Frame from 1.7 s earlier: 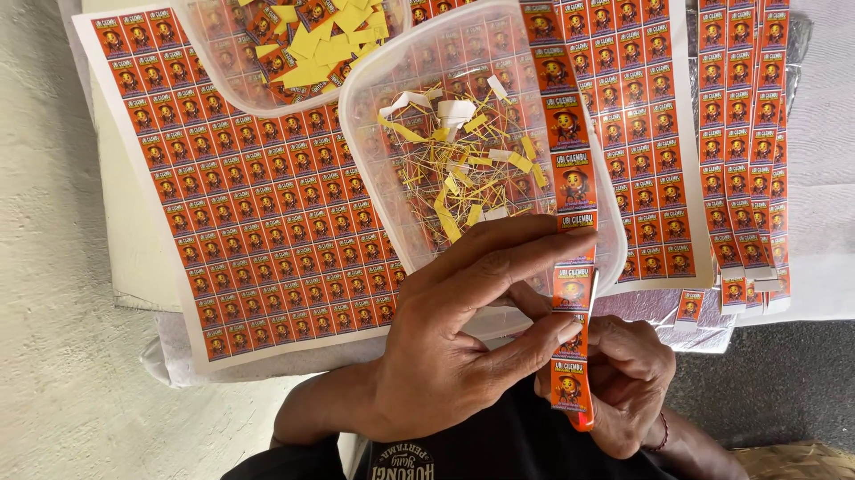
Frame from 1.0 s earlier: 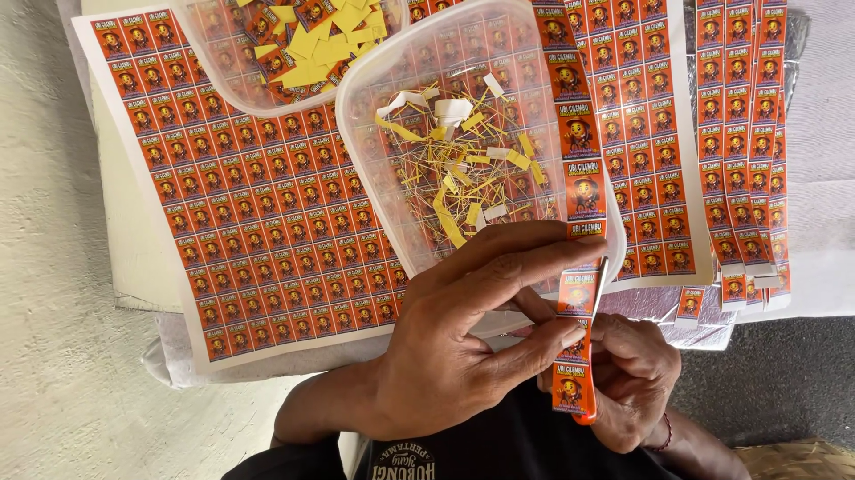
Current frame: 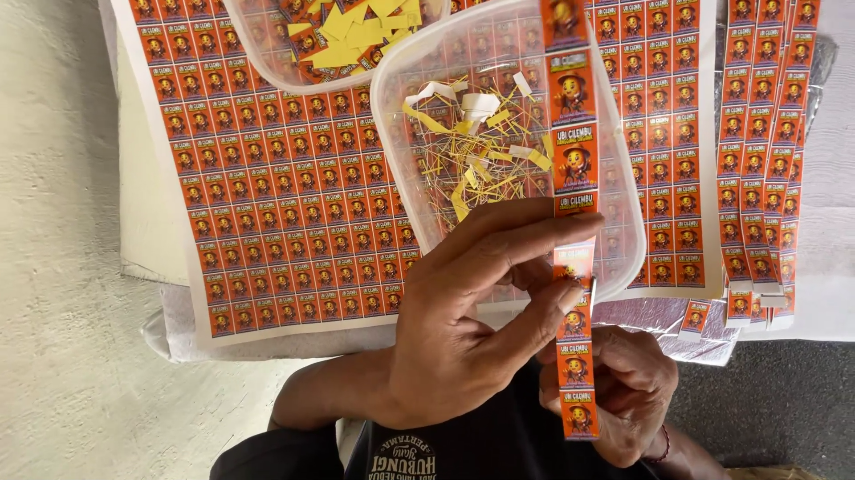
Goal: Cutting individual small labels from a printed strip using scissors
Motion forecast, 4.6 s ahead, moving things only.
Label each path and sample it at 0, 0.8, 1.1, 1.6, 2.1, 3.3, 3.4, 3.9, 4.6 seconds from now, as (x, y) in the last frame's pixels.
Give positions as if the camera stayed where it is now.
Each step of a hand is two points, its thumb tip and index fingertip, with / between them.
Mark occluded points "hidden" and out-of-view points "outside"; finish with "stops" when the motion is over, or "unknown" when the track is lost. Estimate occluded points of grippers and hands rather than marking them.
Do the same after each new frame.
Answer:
strip of orange labels: (576, 203) (580, 206) (585, 209) (586, 209) (594, 211) (595, 212) (596, 214) (602, 221) (598, 206)
left hand: (577, 283)/(589, 226) (577, 284)/(598, 229) (579, 288)/(600, 233) (576, 286)/(602, 232) (582, 287)/(610, 239) (585, 289)/(611, 236) (583, 290)/(611, 238) (591, 296)/(616, 247) (594, 306)/(609, 228)
right hand: (548, 391)/(551, 392) (550, 387)/(552, 389) (563, 390)/(554, 384) (553, 385)/(555, 362) (549, 378)/(555, 357) (552, 378)/(554, 353) (555, 378)/(553, 360) (550, 374)/(561, 361) (556, 379)/(555, 362)

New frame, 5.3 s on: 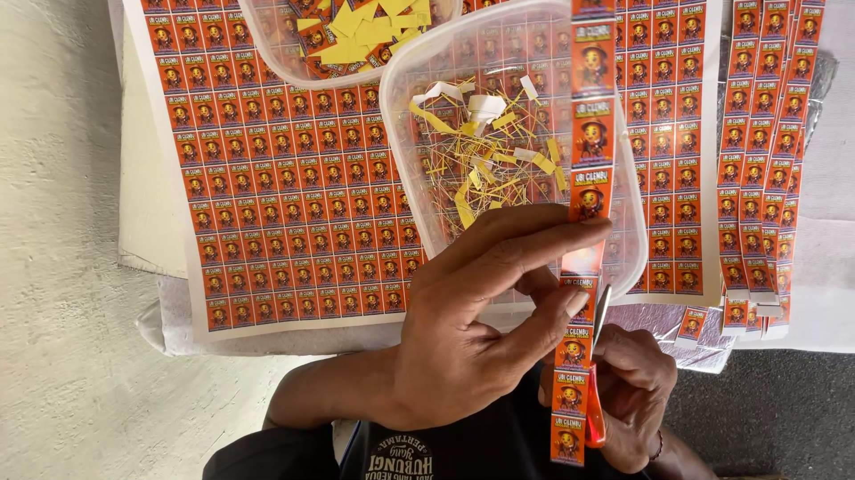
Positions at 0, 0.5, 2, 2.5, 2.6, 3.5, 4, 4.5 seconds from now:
strip of orange labels: (589, 213) (605, 221) (591, 249) (592, 223) (596, 224) (599, 225) (597, 224) (589, 253)
left hand: (574, 286)/(599, 229) (581, 290)/(616, 242) (585, 290)/(614, 228) (589, 291)/(617, 242) (589, 294)/(620, 245) (589, 290)/(625, 246) (590, 291)/(624, 246) (586, 292)/(610, 229)
right hand: (559, 396)/(547, 376) (548, 378)/(554, 361) (556, 380)/(559, 389) (570, 400)/(554, 365) (572, 400)/(555, 362) (553, 374)/(558, 361) (555, 374)/(556, 356) (564, 380)/(555, 358)

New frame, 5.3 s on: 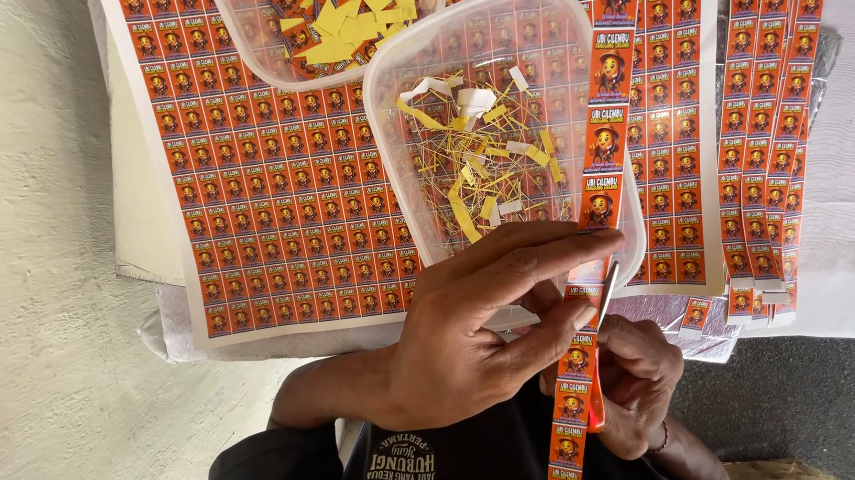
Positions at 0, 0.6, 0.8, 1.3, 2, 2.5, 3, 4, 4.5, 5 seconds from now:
strip of orange labels: (589, 267) (592, 267) (592, 266) (595, 255) (579, 250) (582, 260) (583, 257) stops
left hand: (588, 299)/(612, 242) (588, 299)/(612, 242) (588, 297)/(616, 243) (591, 302)/(614, 234) (584, 288)/(596, 225) (580, 295)/(603, 237) (580, 291)/(603, 234) (582, 291)/(605, 234) (576, 292)/(597, 229) (576, 291)/(599, 230)
right hand: (565, 385)/(553, 363) (559, 380)/(554, 370) (558, 378)/(552, 371) (564, 378)/(554, 359) (567, 390)/(551, 356) (557, 382)/(550, 370) (547, 372)/(554, 357) (558, 376)/(553, 358) stops

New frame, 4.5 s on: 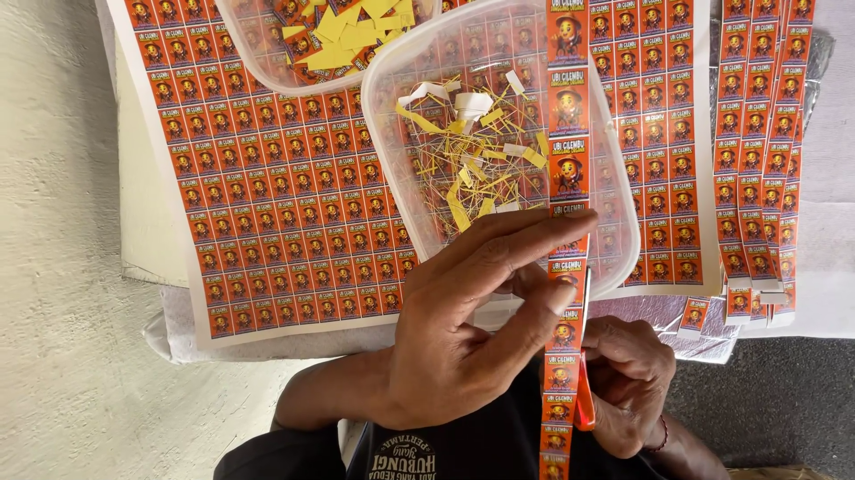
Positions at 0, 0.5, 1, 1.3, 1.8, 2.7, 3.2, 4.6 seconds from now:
strip of orange labels: (569, 247) (575, 249) (577, 254) (575, 255) (575, 254) (563, 260) (571, 266) (564, 266)
left hand: (566, 287)/(585, 225) (566, 286)/(587, 227) (572, 290)/(590, 228) (569, 291)/(587, 230) (569, 290)/(585, 230) (565, 277)/(573, 222) (571, 285)/(582, 223) (551, 276)/(566, 227)

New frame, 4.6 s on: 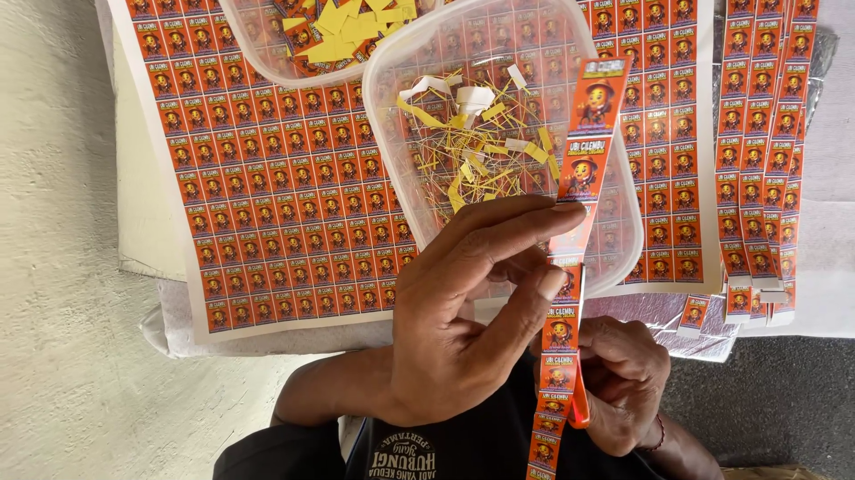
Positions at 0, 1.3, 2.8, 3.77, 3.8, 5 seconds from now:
strip of orange labels: (568, 260) (570, 270) (579, 281) (578, 283) stops
red-handled scissors: (578, 347) (588, 344) (595, 339) (586, 339) (585, 340) (596, 338)
left hand: (554, 270)/(571, 221) (568, 276)/(580, 217) (577, 288)/(591, 220) (569, 278)/(589, 222) (566, 271)/(588, 223) (580, 279)/(600, 232)
right hand: (555, 380)/(541, 345) (548, 371)/(549, 365) (550, 369)/(546, 366) (560, 368)/(551, 342) (562, 371)/(551, 340) (545, 365)/(548, 346)

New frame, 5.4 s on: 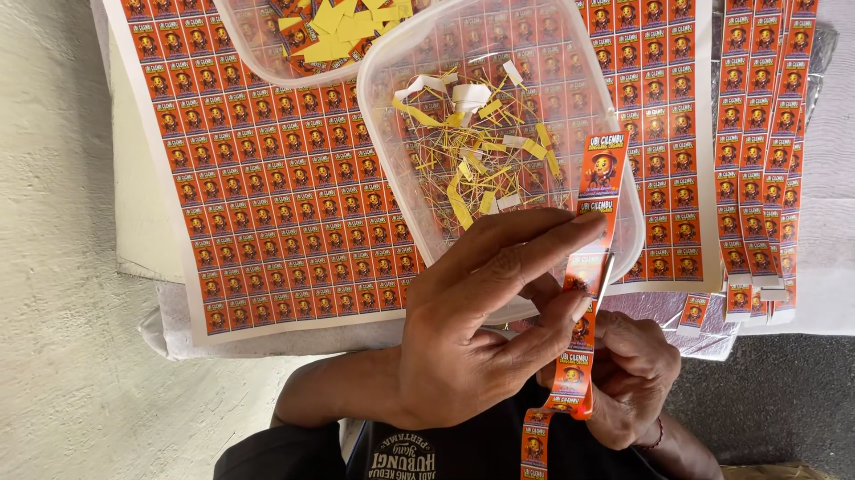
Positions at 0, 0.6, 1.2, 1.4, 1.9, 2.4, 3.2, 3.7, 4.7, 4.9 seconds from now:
strip of orange labels: (583, 285) (579, 283) (564, 317) (569, 320) (571, 325) (573, 326) (559, 332) (571, 340) stops
red-handled scissors: (594, 336) (592, 332) (582, 346) (585, 344) (592, 337) (591, 334) (582, 348) (593, 336) stops
left hand: (578, 280)/(593, 229) (581, 281)/(595, 226) (563, 274)/(577, 221) (569, 274)/(588, 228) (576, 279)/(595, 234) (576, 279)/(598, 232) (566, 276)/(588, 225) (583, 286)/(601, 239) (583, 285)/(604, 231) (585, 291)/(604, 227)
right hand: (547, 367)/(550, 347) (551, 366)/(556, 347) (553, 366)/(546, 351) (555, 368)/(548, 346) (549, 362)/(555, 350) (556, 368)/(552, 328) (555, 383)/(547, 354) (554, 366)/(547, 331) (563, 370)/(553, 324) (566, 369)/(558, 325)

